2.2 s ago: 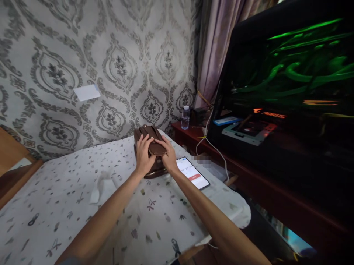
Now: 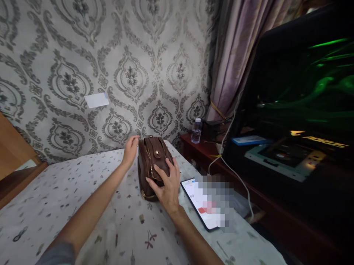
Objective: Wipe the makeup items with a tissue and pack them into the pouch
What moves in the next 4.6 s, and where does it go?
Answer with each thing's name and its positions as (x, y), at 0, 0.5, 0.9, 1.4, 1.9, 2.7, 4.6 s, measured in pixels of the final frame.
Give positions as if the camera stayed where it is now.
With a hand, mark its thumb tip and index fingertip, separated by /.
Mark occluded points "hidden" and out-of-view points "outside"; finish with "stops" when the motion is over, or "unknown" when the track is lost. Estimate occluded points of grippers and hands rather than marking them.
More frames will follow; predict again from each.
right hand: (150, 176)/(153, 167) (150, 176)/(154, 167) (150, 176)/(155, 167) (150, 177)/(155, 167) (150, 177)/(155, 168) (149, 177)/(155, 167) (160, 176)/(160, 170)

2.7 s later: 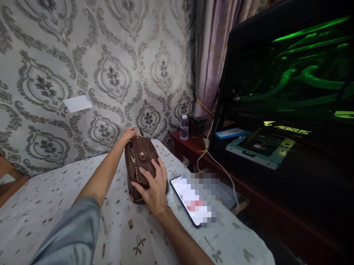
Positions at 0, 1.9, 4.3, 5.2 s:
right hand: (134, 180)/(139, 169) (144, 178)/(144, 171) (139, 179)/(145, 170) (139, 179)/(146, 169)

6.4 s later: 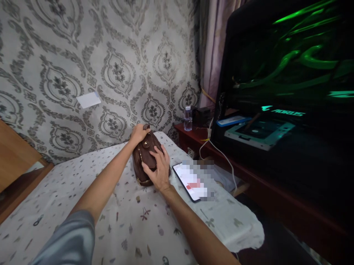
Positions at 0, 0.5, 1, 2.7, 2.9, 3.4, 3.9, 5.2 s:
left hand: (150, 130)/(145, 133) (153, 141)/(152, 135) (152, 139)/(150, 135) (151, 131)/(147, 133) (151, 131)/(146, 134) (147, 135)/(143, 136) (138, 141)/(134, 143) (152, 138)/(150, 138)

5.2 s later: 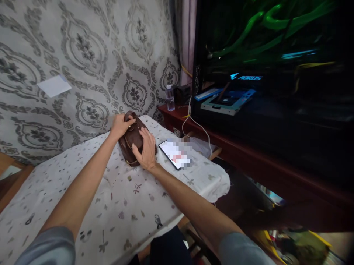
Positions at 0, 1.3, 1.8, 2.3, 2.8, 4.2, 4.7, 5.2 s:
left hand: (134, 120)/(133, 121) (134, 121)/(133, 122) (136, 134)/(133, 122) (131, 125)/(135, 123) (132, 129)/(135, 126) (127, 134)/(136, 127) (134, 137)/(135, 127) (138, 136)/(136, 128)
right hand: (134, 144)/(138, 130) (137, 142)/(139, 132) (146, 139)/(146, 130) (140, 139)/(144, 130) (139, 138)/(140, 137) (141, 135)/(142, 134) (139, 134)/(141, 132) (141, 132)/(142, 132)

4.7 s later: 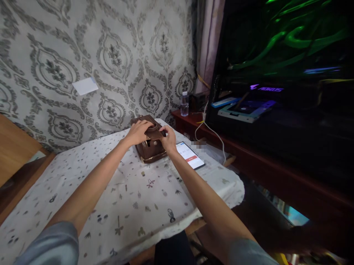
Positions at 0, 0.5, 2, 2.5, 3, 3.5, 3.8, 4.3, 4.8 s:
left hand: (152, 135)/(153, 126) (156, 135)/(154, 127) (149, 134)/(153, 127) (159, 145)/(158, 133) (150, 139)/(160, 132) (149, 137)/(152, 128) (140, 122)/(140, 124) (138, 124)/(138, 124) (141, 132)/(143, 132)
right hand: (156, 133)/(159, 132) (158, 132)/(159, 132) (154, 138)/(161, 127) (155, 139)/(161, 128) (155, 141)/(158, 130) (158, 144)/(156, 136) (154, 147)/(156, 137) (150, 145)/(155, 136) (150, 144)/(156, 136)

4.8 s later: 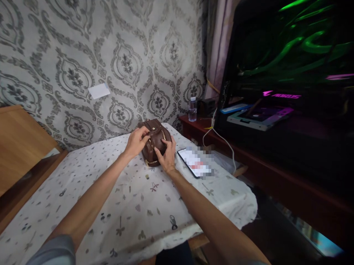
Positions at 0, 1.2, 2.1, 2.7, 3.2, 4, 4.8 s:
left hand: (147, 136)/(149, 135) (161, 126)/(158, 129) (148, 137)/(148, 140) (157, 142)/(157, 137) (160, 139)/(164, 138) (146, 184)/(154, 184) (142, 146)/(145, 146)
right hand: (156, 148)/(162, 140) (158, 148)/(160, 138) (159, 146)/(169, 135) (164, 145)/(170, 135) (166, 143)/(169, 136) (162, 144)/(169, 136) (167, 142)/(168, 139)

